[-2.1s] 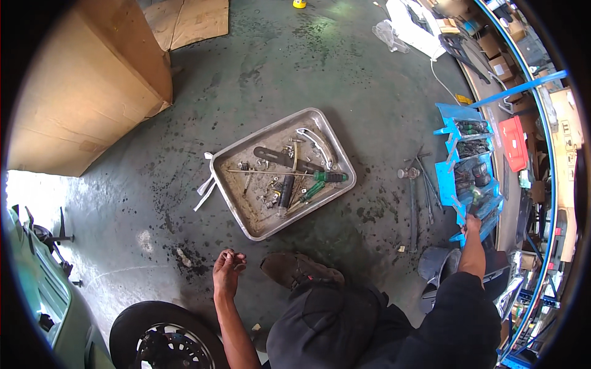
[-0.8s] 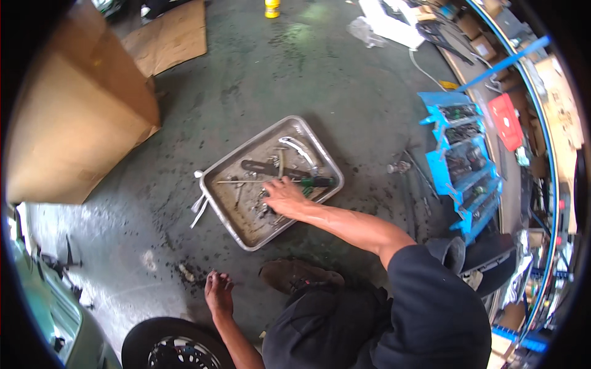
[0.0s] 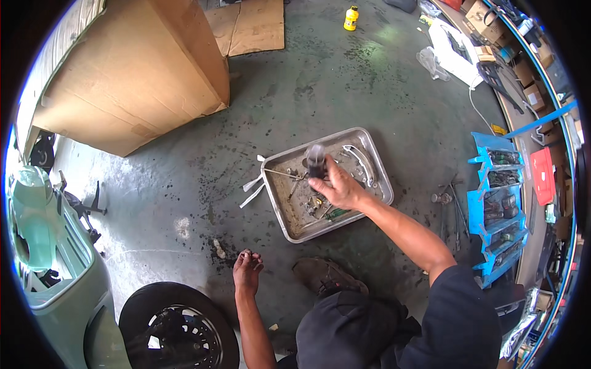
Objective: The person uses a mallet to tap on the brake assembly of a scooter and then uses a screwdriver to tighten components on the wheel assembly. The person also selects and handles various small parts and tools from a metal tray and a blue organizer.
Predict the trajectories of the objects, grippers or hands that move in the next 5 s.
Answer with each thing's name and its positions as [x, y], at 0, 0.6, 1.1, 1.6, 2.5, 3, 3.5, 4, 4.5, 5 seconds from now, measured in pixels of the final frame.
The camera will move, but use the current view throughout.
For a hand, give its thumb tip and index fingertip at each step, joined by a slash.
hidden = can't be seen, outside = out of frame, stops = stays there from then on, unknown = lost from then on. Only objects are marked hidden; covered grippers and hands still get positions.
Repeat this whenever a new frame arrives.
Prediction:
black-handled metal tool: [317, 164] [441, 270] [453, 254] [459, 261] stops
long green and black screwdriver: [295, 176] [295, 176] [295, 176] [324, 186] [342, 222] stops
short green screwdriver: [331, 215] [331, 215] [331, 215] [331, 215] [331, 215] [361, 198] [504, 161] hidden hidden hidden
slim steel wrench: [332, 204] [332, 204] [332, 204] [332, 204] [332, 204] [332, 204] [332, 204] [332, 204] [332, 201] [363, 193]
right hand: [311, 183]/[314, 163] [436, 270]/[447, 269] [434, 255]/[441, 251] [339, 197]/[337, 186] [342, 213]/[341, 206] [363, 196]/[358, 192] [507, 157]/[505, 165] [347, 207]/[345, 202] [331, 200]/[329, 196] [356, 207]/[358, 208]

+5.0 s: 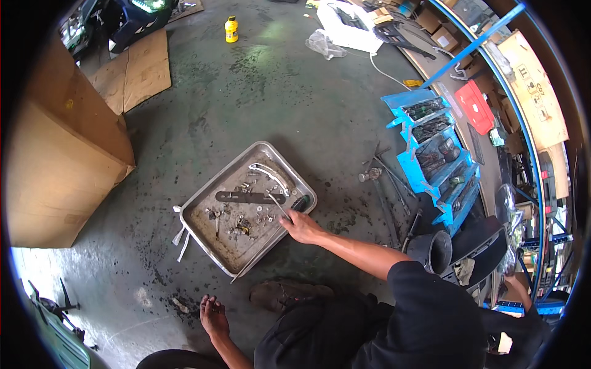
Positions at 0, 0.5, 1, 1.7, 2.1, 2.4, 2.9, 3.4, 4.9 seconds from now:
slim steel wrench: [279, 207] [323, 219] [444, 197] [450, 194] [448, 191] hidden hidden hidden hidden
left hand: [207, 301]/[204, 297] [204, 301]/[203, 295] [202, 303]/[201, 296] [206, 307]/[208, 306] [205, 306]/[209, 307] [205, 307]/[208, 308] [209, 308]/[208, 305] [217, 306]/[214, 302] [216, 303]/[217, 298]
right hand: [279, 221]/[283, 221] [332, 229]/[331, 233] [442, 200]/[442, 197] [448, 194]/[446, 191] [443, 194]/[443, 192] [439, 192]/[441, 191] [438, 192]/[442, 190] [434, 189]/[446, 183] [264, 307]/[266, 305]

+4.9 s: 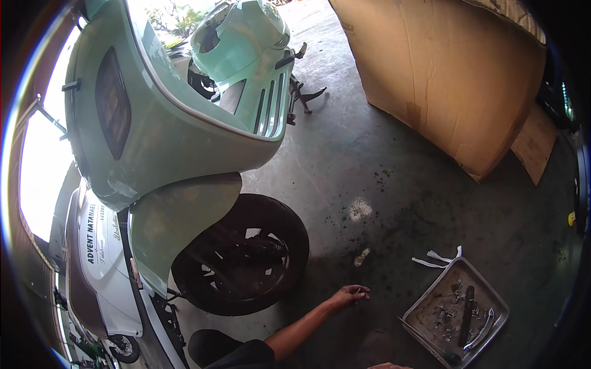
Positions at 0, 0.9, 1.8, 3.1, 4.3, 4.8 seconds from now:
left hand: [364, 294]/[366, 292] [187, 285]/[198, 288] outside [414, 12]/[411, 35] unknown
right hand: [389, 364]/[379, 356] outside [243, 19]/[257, 35] [237, 66]/[246, 75] [184, 353]/[207, 339] unknown

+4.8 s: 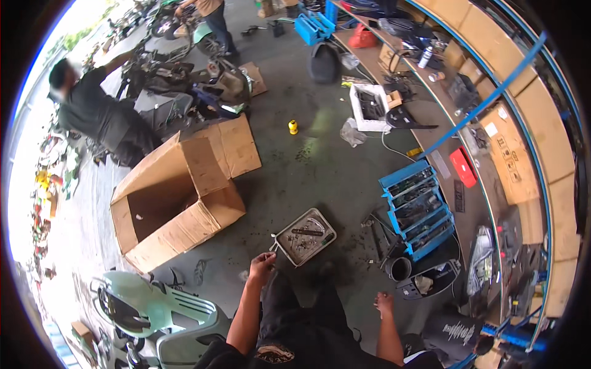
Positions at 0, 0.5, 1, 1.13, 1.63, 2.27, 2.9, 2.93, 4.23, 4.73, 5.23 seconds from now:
small metal bolts: [270, 258] [305, 256] [310, 247] [310, 246] [305, 256] [304, 258] [297, 263] [296, 262] [308, 258] [305, 256] [283, 229]
left hand: [275, 254]/[275, 253] [310, 251]/[310, 251] [308, 248]/[307, 246] [308, 247]/[308, 245] [303, 256]/[305, 254] [304, 258]/[305, 257] [296, 262]/[297, 261] [296, 262]/[297, 261] [308, 258]/[309, 256] [306, 256]/[304, 254] [283, 232]/[279, 228]
right hand: [377, 293]/[376, 293] [340, 245]/[342, 244] [312, 248]/[310, 244] [312, 248]/[311, 244] [315, 250]/[315, 249] [319, 231]/[319, 232] [321, 220]/[323, 217] [318, 220]/[320, 217] [313, 251]/[311, 251] [306, 254]/[303, 251] [286, 230]/[281, 223]

